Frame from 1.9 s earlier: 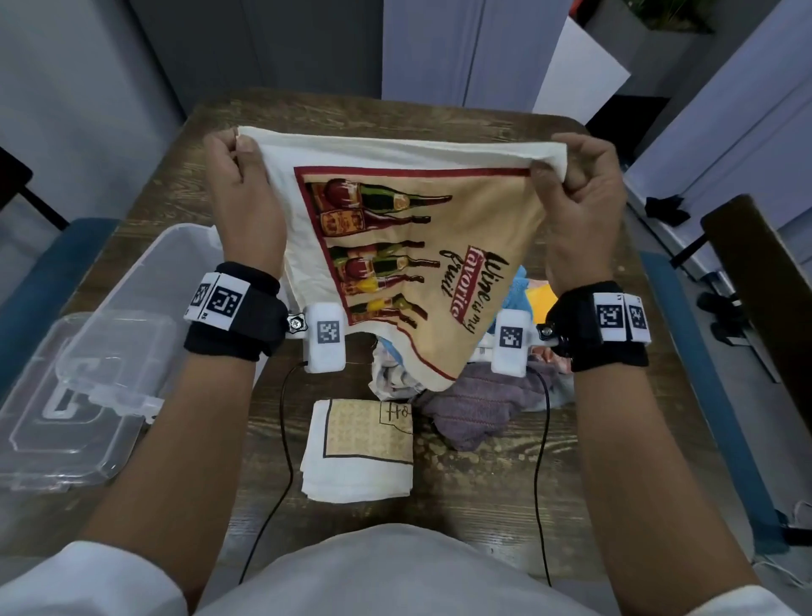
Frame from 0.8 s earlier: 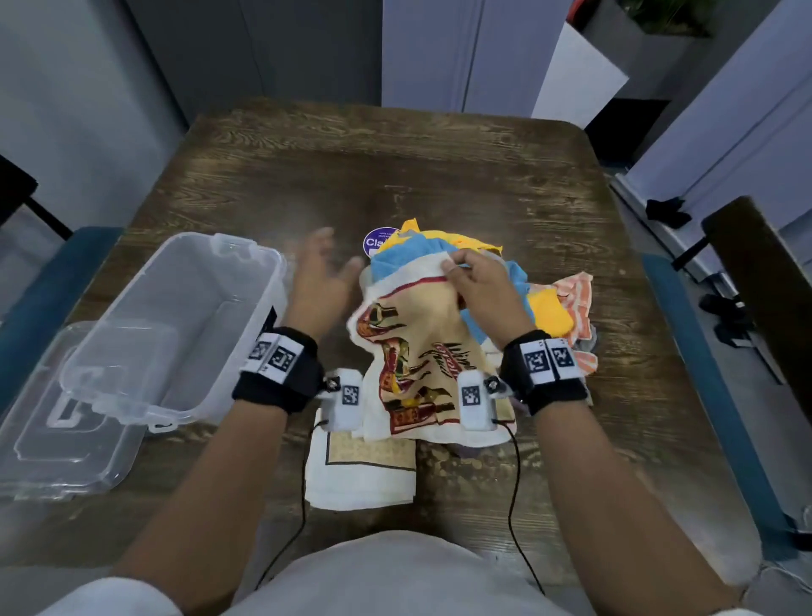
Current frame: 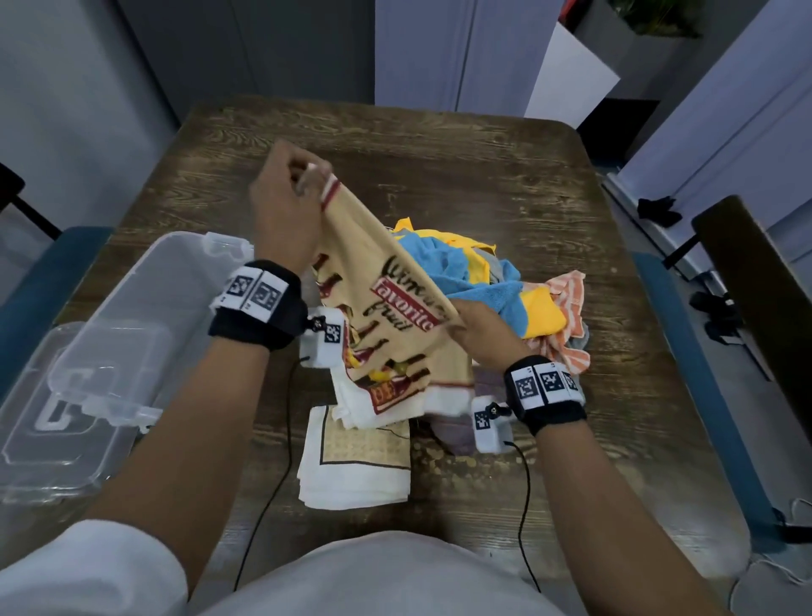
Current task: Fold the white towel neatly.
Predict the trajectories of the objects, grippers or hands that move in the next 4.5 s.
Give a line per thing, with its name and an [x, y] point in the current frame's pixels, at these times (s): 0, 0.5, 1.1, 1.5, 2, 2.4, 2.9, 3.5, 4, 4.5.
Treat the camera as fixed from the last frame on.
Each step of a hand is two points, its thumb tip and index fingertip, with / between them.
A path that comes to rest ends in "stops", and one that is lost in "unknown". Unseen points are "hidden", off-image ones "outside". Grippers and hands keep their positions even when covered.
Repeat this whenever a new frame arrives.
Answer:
white and tan wine-print towel: [387, 318] [364, 279] [401, 345] [415, 368] [415, 369] [416, 366] [417, 353] [424, 301] [419, 315] [388, 278]
left hand: [319, 165]/[318, 166] [239, 138]/[238, 140] [331, 261]/[323, 272] [415, 296]/[405, 303] [419, 298]/[410, 310] [401, 289]/[398, 307] [409, 276]/[410, 280] [334, 210]/[349, 204] [440, 245]/[424, 250] [336, 165]/[324, 180]
right hand: [448, 329]/[428, 328] [491, 300]/[494, 305] [485, 301]/[497, 320] [421, 311]/[420, 320] [445, 294]/[419, 313] [447, 288]/[412, 313] [451, 294]/[437, 302] [477, 254]/[472, 236] [454, 246]/[427, 254] [443, 333]/[429, 326]

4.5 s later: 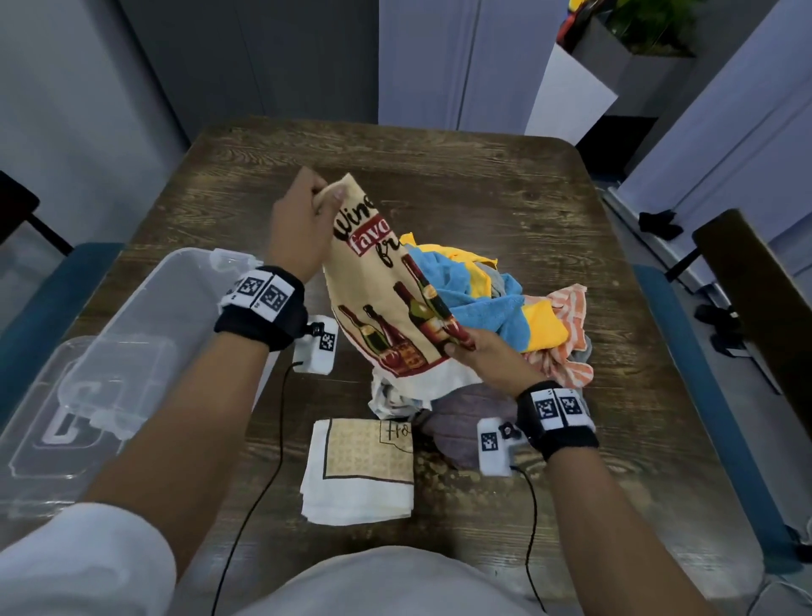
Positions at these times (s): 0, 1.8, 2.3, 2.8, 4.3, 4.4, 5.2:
white and tan wine-print towel: [391, 292] [434, 391] [428, 359] [423, 351] [410, 314] [406, 311] [422, 337]
left hand: [340, 185]/[329, 199] [493, 334]/[490, 328] [423, 312]/[425, 316] [414, 286]/[411, 290] [361, 250]/[360, 246] [349, 243]/[350, 231] [423, 261]/[402, 275]
right hand: [445, 346]/[431, 339] [443, 358]/[430, 373] [456, 344]/[440, 316] [459, 350]/[424, 313] [439, 293]/[448, 299] [433, 290]/[452, 270] [431, 325]/[438, 323]

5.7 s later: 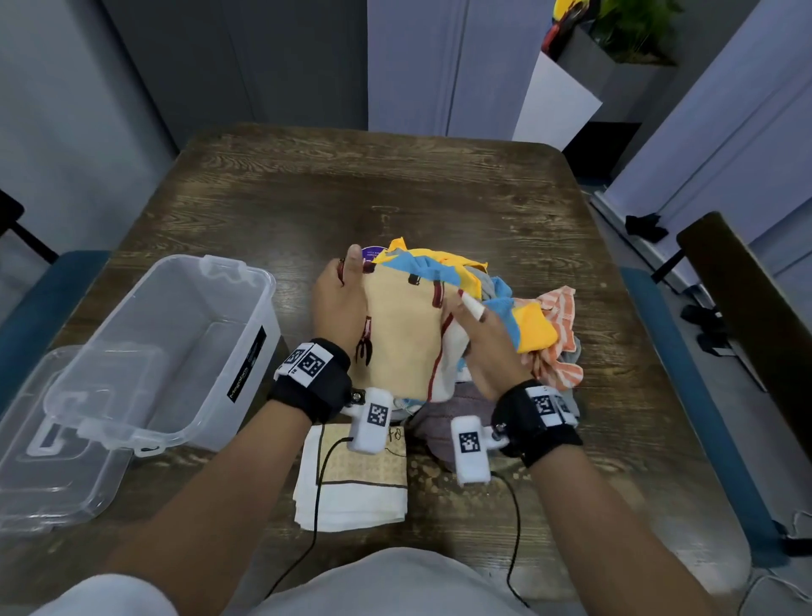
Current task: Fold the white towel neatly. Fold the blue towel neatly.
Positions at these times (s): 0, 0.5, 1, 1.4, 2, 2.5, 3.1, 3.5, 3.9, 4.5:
white and tan wine-print towel: [403, 333] [393, 369] [357, 446] [347, 469] [337, 452] [317, 443] [306, 384] [309, 385] [303, 392] [303, 392]
folded white towel with tan checked panel: [353, 478] [353, 478] [353, 478] [323, 477] [301, 477] [278, 447] [258, 422] [261, 430] hidden hidden
blue microfiber towel: [501, 318] [501, 318] [501, 318] [501, 318] [501, 318] [501, 318] [501, 318] [501, 318] [442, 324] [472, 300]
pile of assorted colored cloths: [514, 328] [514, 328] [514, 328] [514, 328] [514, 328] [514, 328] [514, 328] [514, 328] [442, 298] [474, 276]
left hand: [354, 247]/[363, 275] [351, 308]/[361, 342] [315, 406]/[305, 420] [309, 439]/[299, 451] [327, 400]/[309, 407] [297, 437]/[260, 443] [320, 426]/[311, 381] [317, 420]/[313, 378] [409, 391]/[409, 342] [436, 358]/[440, 328]
right hand: [450, 299]/[440, 298] [450, 314]/[444, 317] [401, 392]/[408, 403] [390, 425]/[403, 425] [377, 448]/[389, 458] [346, 432]/[364, 425] [331, 408]/[338, 397] [346, 418]/[356, 419] [427, 434]/[424, 387] [465, 393]/[467, 356]

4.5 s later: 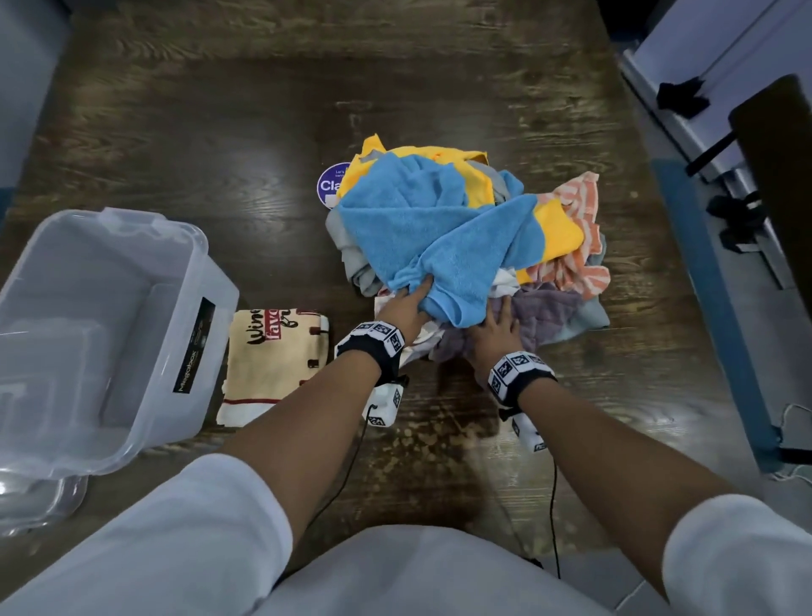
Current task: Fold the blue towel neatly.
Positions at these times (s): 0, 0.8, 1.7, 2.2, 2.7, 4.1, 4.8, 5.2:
blue microfiber towel: [469, 254] [444, 277] [371, 255] [354, 250] [391, 295] [380, 271] [385, 351] [380, 334]
left hand: [427, 312]/[431, 274] [392, 300]/[414, 277] [178, 106]/[198, 81] [61, 47]/[69, 70] [305, 168]/[306, 206] [92, 144]/[111, 162] [281, 376]/[283, 388] [259, 323]/[264, 322]
right hand: [463, 349]/[464, 304] [493, 258]/[482, 248] [457, 282]/[488, 316] [533, 272]/[536, 270] [521, 322]/[510, 314] [664, 146]/[646, 213] [494, 394]/[500, 388] [471, 305]/[478, 302]

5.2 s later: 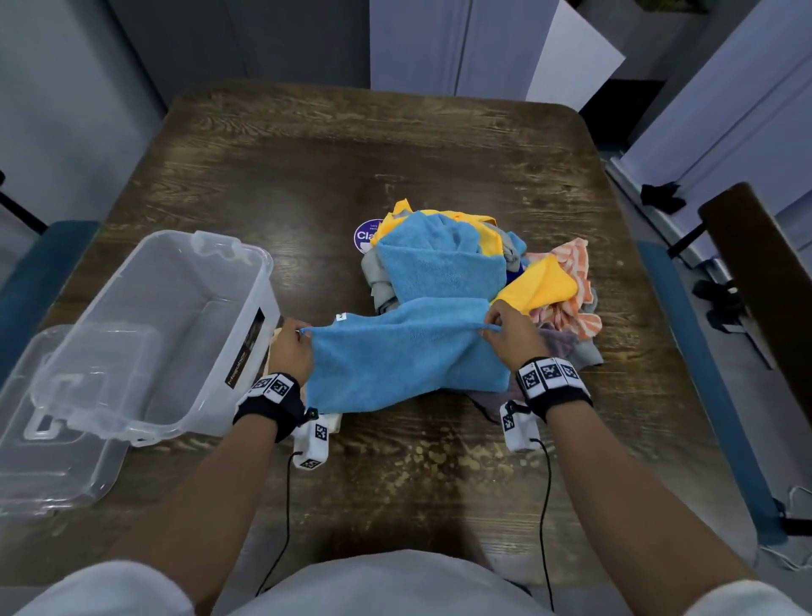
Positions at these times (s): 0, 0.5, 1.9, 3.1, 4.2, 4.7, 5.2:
blue microfiber towel: [403, 353] [406, 351] [398, 454] [381, 452] [385, 444] [384, 443] [381, 433]
left hand: [304, 333]/[307, 334] [319, 327]/[320, 308] [333, 435]/[331, 425] [313, 404]/[313, 409] [311, 402]/[315, 404] [314, 425]/[318, 416] [300, 397]/[294, 391]
right hand: [484, 331]/[490, 328] [476, 311]/[482, 299] [473, 439]/[470, 419] [441, 429]/[451, 425] [462, 400]/[469, 395] [460, 407]/[443, 393] [456, 393]/[466, 392]

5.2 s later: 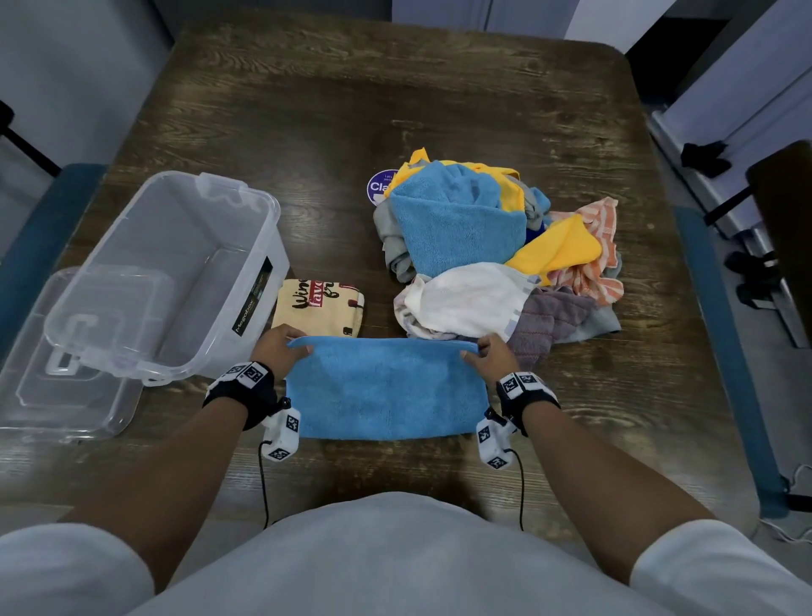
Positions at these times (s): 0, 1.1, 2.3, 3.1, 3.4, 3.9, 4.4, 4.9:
blue microfiber towel: [387, 387] [410, 375] [390, 318] [419, 303] [423, 294] [424, 278] [441, 312] [416, 330]
left hand: [307, 349]/[301, 342] [388, 347]/[377, 312] [371, 258]/[373, 258] [375, 287]/[382, 269] [376, 267]/[377, 256] [366, 236]/[372, 239] [405, 286]/[414, 288] [387, 288]/[390, 305]
right hand: [464, 352]/[475, 352] [449, 319]/[456, 336] [428, 331]/[423, 314] [476, 279]/[470, 259] [489, 260]/[485, 254] [485, 244]/[485, 252] [494, 251]/[495, 255] [459, 296]/[466, 303]

